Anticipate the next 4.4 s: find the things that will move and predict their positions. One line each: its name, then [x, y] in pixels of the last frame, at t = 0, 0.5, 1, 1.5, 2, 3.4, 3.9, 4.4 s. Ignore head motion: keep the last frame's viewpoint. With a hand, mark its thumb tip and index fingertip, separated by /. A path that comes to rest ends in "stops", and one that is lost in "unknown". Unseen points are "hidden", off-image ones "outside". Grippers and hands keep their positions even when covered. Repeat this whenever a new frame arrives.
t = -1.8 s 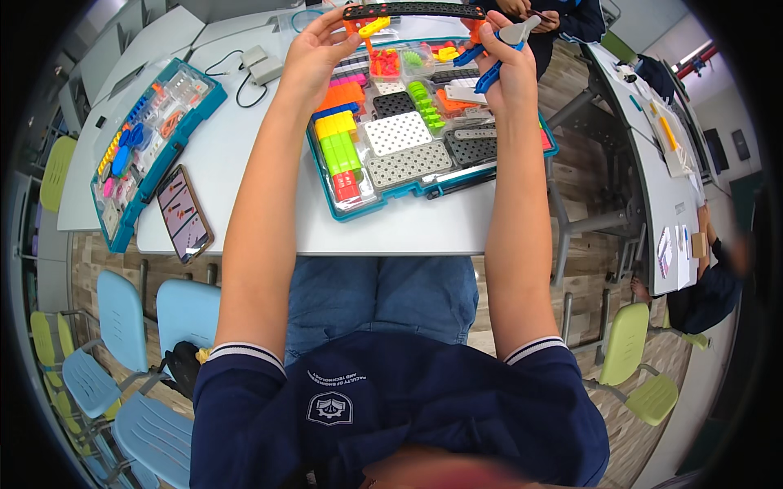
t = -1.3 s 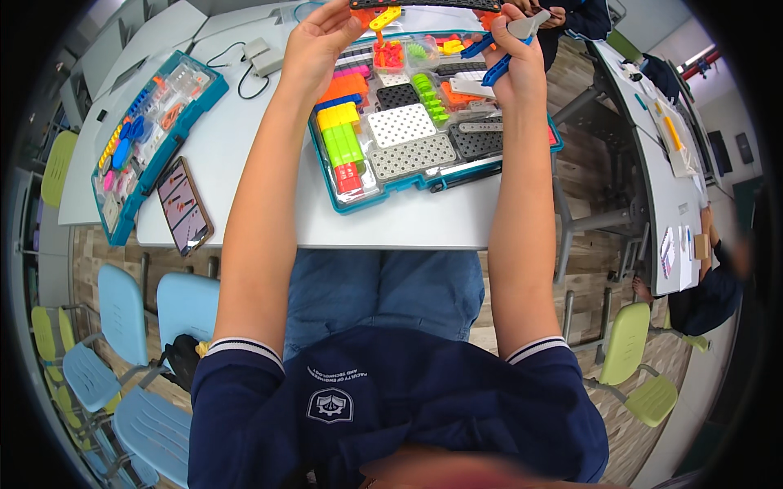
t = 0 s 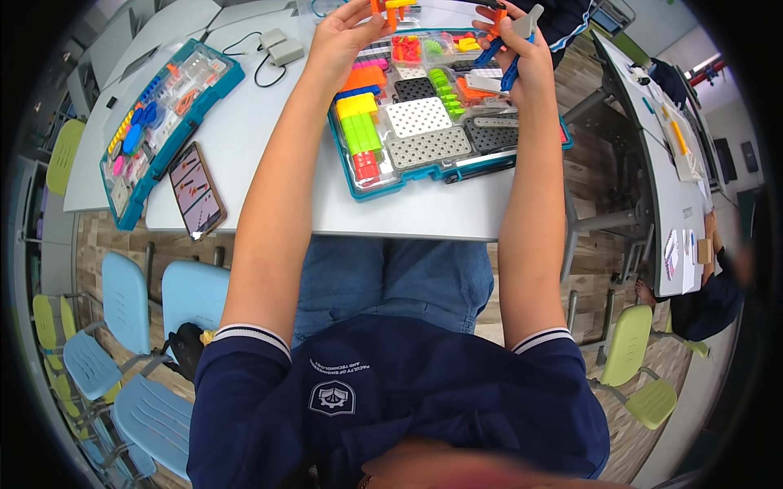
black perforated strip assembly with orange and yellow parts: [438, 2] [442, 4] [445, 11] [450, 15] [461, 29] [457, 36] [456, 35] [440, 57]
blue-handled gray pliers: [516, 38] [507, 42] [505, 53] [507, 50] [518, 53] [514, 55] [513, 54] [499, 60]
left hand: [377, 18]/outside [365, 4]/[374, 5] [377, 18]/[383, 7] [394, 12]/[393, 26] [240, 111]/[237, 96] [190, 213]/[154, 176] [195, 211]/[158, 174] [156, 200]/[140, 185]
right hand: [499, 13]/[496, 3] [500, 20]/[487, 17] [510, 16]/[490, 21] [511, 13]/[501, 23] [522, 10]/[520, 30] [515, 11]/[513, 29] [514, 9]/[510, 24] [487, 15]/[485, 33]

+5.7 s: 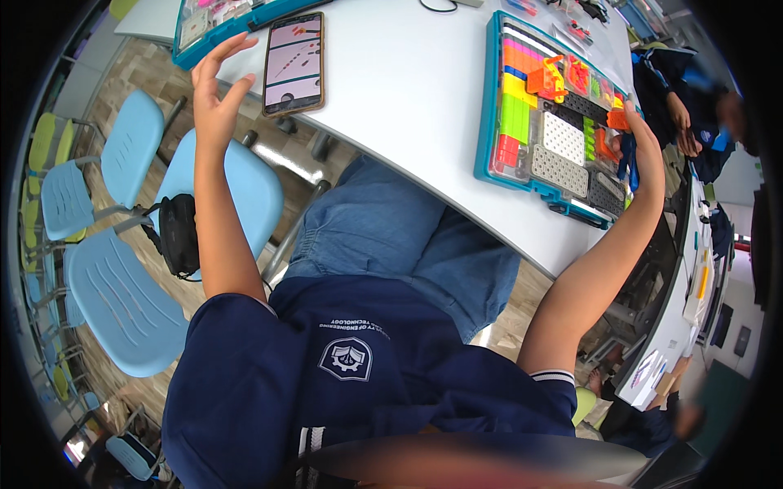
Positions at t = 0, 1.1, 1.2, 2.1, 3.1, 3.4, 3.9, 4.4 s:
blue-handled gray pliers: [628, 149] [628, 146] [632, 143] [649, 131] [653, 134] [652, 133] [655, 133] [662, 132]
left hand: [251, 75]/[246, 36] [582, 24]/[581, 23] [580, 32]/[582, 30] [509, 11]/outside [560, 12]/[556, 9] [558, 14]/[554, 8] [573, 9]/[571, 1] outside
right hand: [627, 102]/[614, 115] [618, 116]/[611, 133] [620, 115]/[613, 131] [634, 108]/[632, 119] [640, 110]/[638, 120] [640, 109]/[638, 119] [644, 109]/[642, 119] [657, 108]/[650, 117]

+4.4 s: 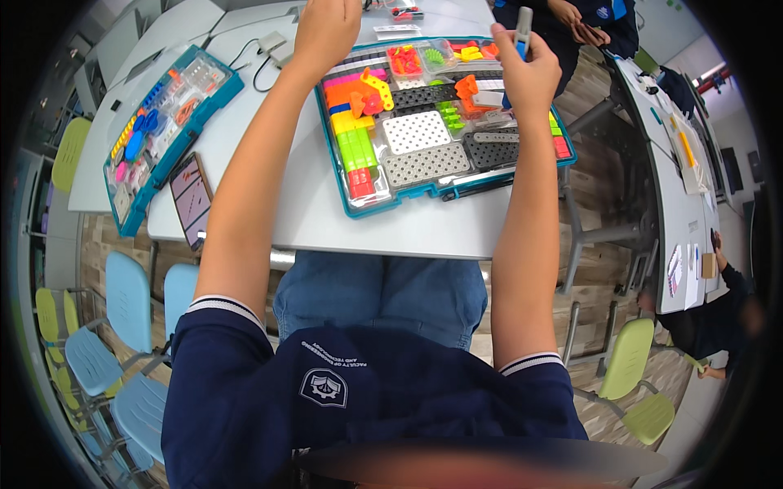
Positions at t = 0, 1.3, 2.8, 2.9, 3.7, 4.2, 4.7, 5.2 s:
blue-handled gray pliers: [521, 44] [544, 55] [552, 57] [553, 57] [536, 27] hidden hidden hidden
small clear box of red, black and white pins: [406, 12] [406, 12] [406, 12] [406, 12] [406, 12] [414, 18] [426, 22] hidden
small light gray rod: hidden [344, 17] [347, 19] [347, 19] [340, 32] hidden hidden hidden
left hand: [355, 3]/outside [335, 28]/[337, 19] [338, 37]/[341, 31] [337, 39]/[341, 33] [338, 35]/[334, 29] [356, 45]/[354, 38] [363, 44]/[363, 39] [366, 43]/[366, 39]
right hand: [496, 27]/[503, 40] [557, 26]/[535, 40] [564, 33]/[546, 40] [564, 33]/[546, 40] [497, 19]/[511, 34] [408, 10]/[429, 3] [409, 16]/[427, 13] [401, 1]/outside

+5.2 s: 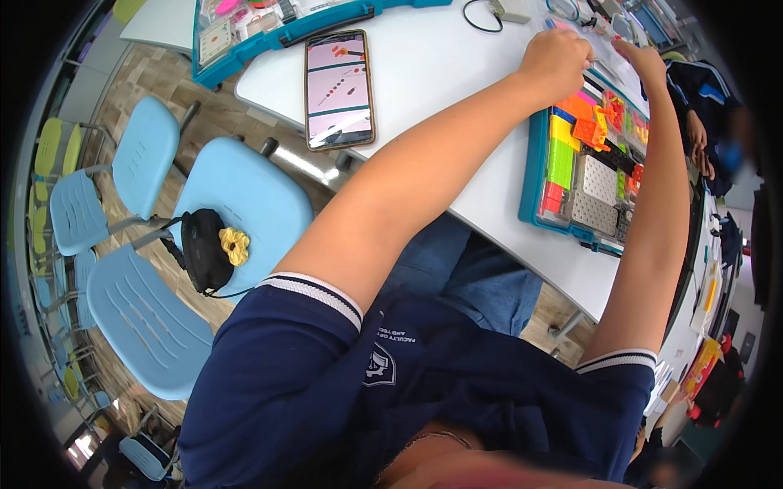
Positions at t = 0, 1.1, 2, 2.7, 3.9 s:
blue-handled gray pliers: hidden [612, 86] [626, 78] [625, 89] [588, 72]
left hand: [586, 63]/[587, 59] [569, 48]/[568, 36] [564, 37]/[564, 35] [556, 17]/outside [568, 29]/[579, 30]
right hand: [611, 40]/[629, 56] [576, 86]/[605, 107] [591, 80]/[616, 96] [606, 90]/[611, 86] [577, 82]/[580, 61]

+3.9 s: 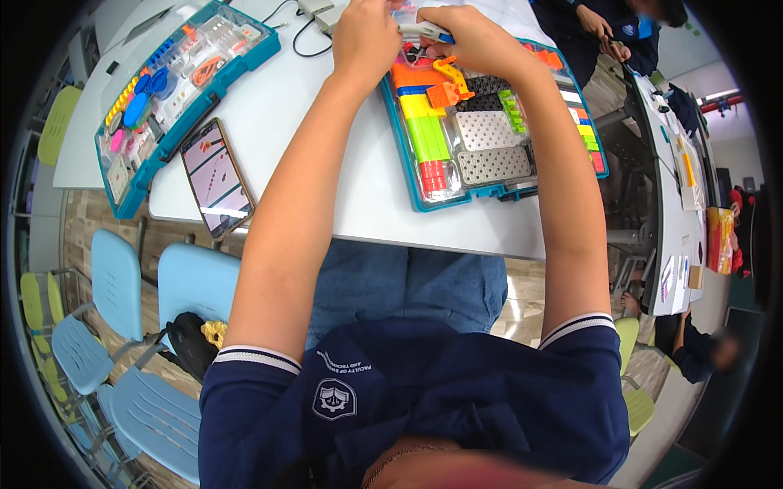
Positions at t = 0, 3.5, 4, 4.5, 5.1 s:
black perforated strip assembly with orange and yellow parts: [480, 87] [480, 87] [480, 87] [490, 109] [472, 129]
blue-handled gray pliers: [432, 32] hidden [475, 36] [480, 37] [432, 33]
left hand: [386, 6]/outside [412, 33]/[416, 28] [412, 26]/[399, 6] [389, 18]/[390, 0] [400, 18]/[388, 3]

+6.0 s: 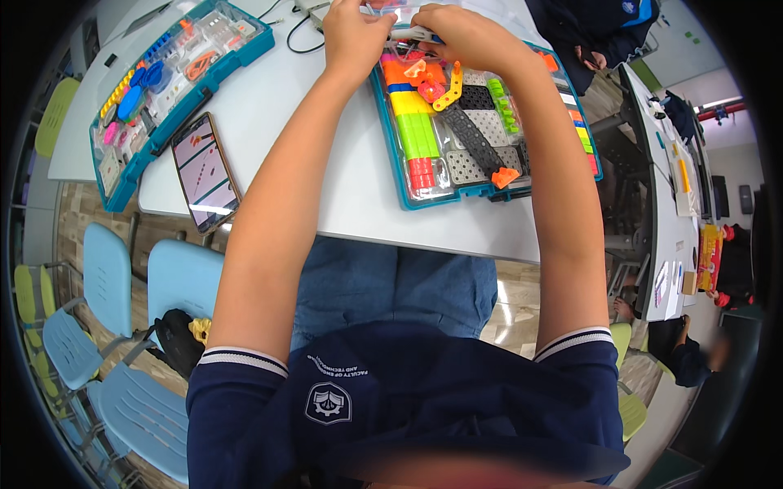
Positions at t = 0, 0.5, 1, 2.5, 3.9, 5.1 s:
blue-handled gray pliers: [418, 34] [420, 32] [432, 24] [438, 32] [437, 33] [495, 72]
right hand: [427, 45]/[416, 25] [419, 44]/[423, 29] [421, 39]/[427, 24] [443, 43]/[433, 30] [436, 41]/[436, 26] [487, 76]/[491, 60]

